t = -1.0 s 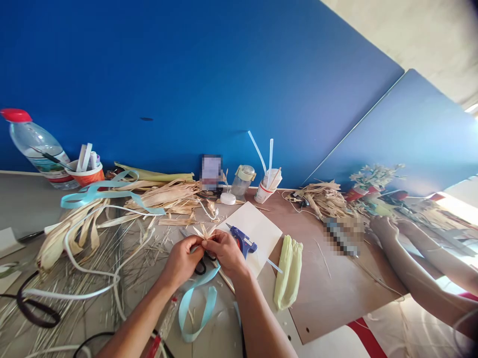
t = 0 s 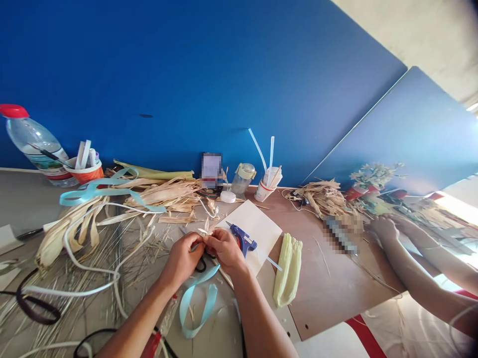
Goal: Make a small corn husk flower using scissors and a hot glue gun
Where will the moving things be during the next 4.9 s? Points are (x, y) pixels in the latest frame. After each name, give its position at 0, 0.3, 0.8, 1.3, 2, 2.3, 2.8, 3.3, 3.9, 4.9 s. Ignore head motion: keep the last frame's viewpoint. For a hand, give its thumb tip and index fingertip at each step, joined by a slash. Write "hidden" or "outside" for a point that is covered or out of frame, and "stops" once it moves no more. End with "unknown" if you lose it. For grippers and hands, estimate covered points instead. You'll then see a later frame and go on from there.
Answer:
small corn husk flower: (205, 233) (199, 228) (146, 224) (193, 226) (205, 235) stops
light blue ribbon: (194, 292) (194, 290) (182, 291) (178, 297) (180, 307) (179, 308) stops
left hand: (206, 243)/(207, 247) (206, 237)/(202, 242) (157, 217)/(148, 223) (199, 232)/(192, 237) (211, 245)/(205, 248) (212, 247)/(202, 252) (210, 248)/(201, 254) unknown
right hand: (202, 237)/(206, 240) (207, 236)/(203, 232) (185, 307)/(171, 290) (210, 228)/(206, 230) (204, 240)/(206, 245) (206, 242)/(209, 246) (210, 242)/(209, 247) (208, 246)/(213, 247) (200, 245)/(208, 247) (202, 239)/(208, 244)

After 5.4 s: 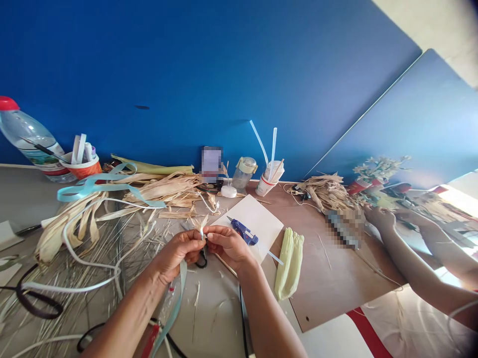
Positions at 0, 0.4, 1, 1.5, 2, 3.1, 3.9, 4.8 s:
small corn husk flower: (201, 228) (206, 230) (205, 226) (210, 228) (209, 226) (210, 228) stops
left hand: (208, 242)/(199, 244) (211, 245)/(203, 247) (211, 239)/(203, 244) (215, 241)/(209, 244) (215, 241)/(210, 244) (218, 249)/(213, 249) (215, 247)/(205, 249) (212, 250)/(203, 253)
right hand: (206, 237)/(202, 233) (206, 240)/(208, 241) (209, 234)/(208, 234) (202, 235)/(212, 238) (205, 234)/(209, 237) (201, 237)/(213, 244) (208, 240)/(212, 243) (210, 244)/(216, 245)

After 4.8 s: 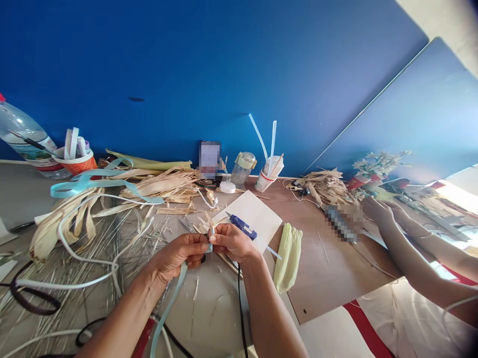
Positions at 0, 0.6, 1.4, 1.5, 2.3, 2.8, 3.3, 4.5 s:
small corn husk flower: (210, 227) (209, 230) (209, 225) (211, 225) (208, 230) (190, 219) (184, 217) (179, 219)
light blue ribbon: (172, 300) (171, 301) (170, 303) (171, 303) (172, 303) (178, 298) (178, 299) (170, 315)
blue hot glue gun: (243, 228) (243, 228) (243, 228) (243, 228) (243, 228) (243, 228) (243, 228) (237, 236)
left hand: (210, 245)/(201, 249) (216, 250)/(210, 249) (213, 244)/(206, 246) (212, 243)/(206, 246) (218, 244)/(210, 248) (199, 222)/(192, 231) (196, 221)/(188, 228) (189, 224)/(185, 228)
right hand: (209, 240)/(215, 241) (203, 243)/(217, 246) (209, 238)/(211, 240) (211, 237)/(212, 241) (207, 238)/(212, 240) (200, 231)/(201, 235) (214, 219)/(216, 225) (239, 238)/(243, 245)

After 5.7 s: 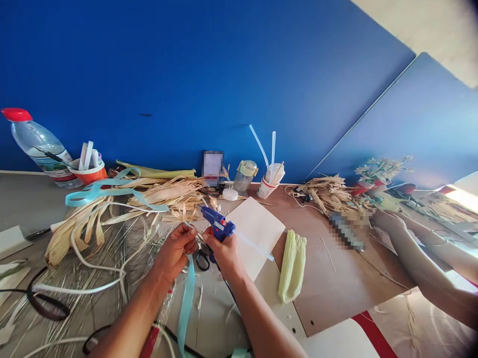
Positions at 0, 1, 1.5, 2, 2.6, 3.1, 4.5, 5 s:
small corn husk flower: (191, 228) (189, 228) (176, 224) (171, 221) (172, 222) (168, 222) (183, 224) (198, 234)
light blue ribbon: (187, 303) (185, 308) (182, 303) (180, 303) (181, 305) (180, 305) (177, 314) (172, 309)
blue hot glue gun: (218, 226) (221, 227) (222, 234) (217, 239) (211, 245) (221, 238) (246, 236) (246, 236)
left hand: (199, 229)/(191, 234) (198, 224)/(196, 226) (189, 219)/(184, 234) (182, 218)/(182, 231) (182, 219)/(182, 231) (179, 217)/(174, 234) (192, 224)/(191, 234) unknown
right hand: (205, 235)/(207, 238) (211, 229)/(211, 229) (215, 241)/(219, 222) unknown

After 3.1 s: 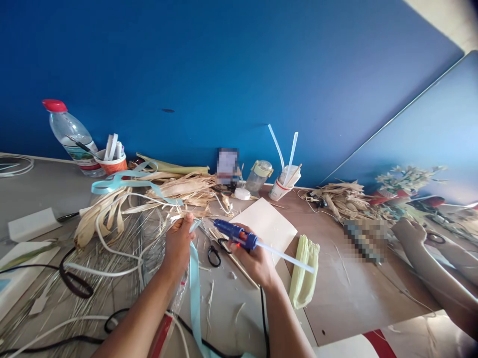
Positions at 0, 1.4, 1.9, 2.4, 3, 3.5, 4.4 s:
small corn husk flower: (185, 215) (199, 219) (213, 229) (220, 233) (224, 234) stops
light blue ribbon: (195, 296) (192, 305) (186, 299) (183, 302) (181, 305) (179, 309) (181, 314)
blue hot glue gun: (237, 236) (263, 236) stops
left hand: (196, 211)/(189, 227) (209, 219)/(206, 229) unknown
right hand: (231, 244)/(230, 230) (246, 228)/(237, 230) (217, 229)/(217, 234) (218, 240)/(221, 240) (224, 238)/(228, 234) (228, 238)/(231, 233) (229, 240)/(233, 235)

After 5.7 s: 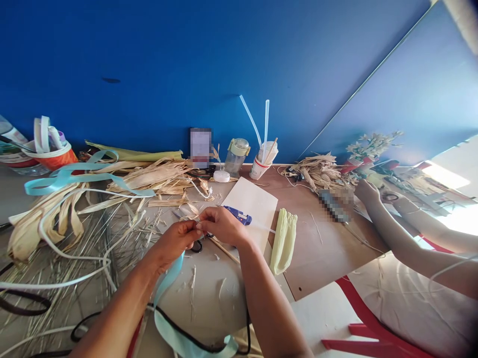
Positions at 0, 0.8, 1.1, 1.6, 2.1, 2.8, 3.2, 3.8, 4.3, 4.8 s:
small corn husk flower: (193, 215) (200, 218) (201, 218) (195, 216) (206, 202) (204, 207) (203, 213) (199, 219) stops
left hand: (210, 229)/(200, 236) (206, 237)/(204, 237) (206, 239)/(202, 240) (206, 231)/(199, 233) (210, 230)/(207, 230) (205, 231)/(203, 234) (207, 229)/(203, 234) (209, 242)/(205, 240) (206, 237)/(203, 239) (204, 234)/(201, 239)
right hand: (198, 225)/(201, 227) (202, 228)/(213, 230) (202, 231)/(210, 233) (193, 227)/(200, 229) (199, 212)/(208, 222) (199, 218)/(206, 224) (199, 222)/(208, 228) (199, 229)/(213, 233) (197, 230)/(202, 234) (200, 229)/(207, 230)

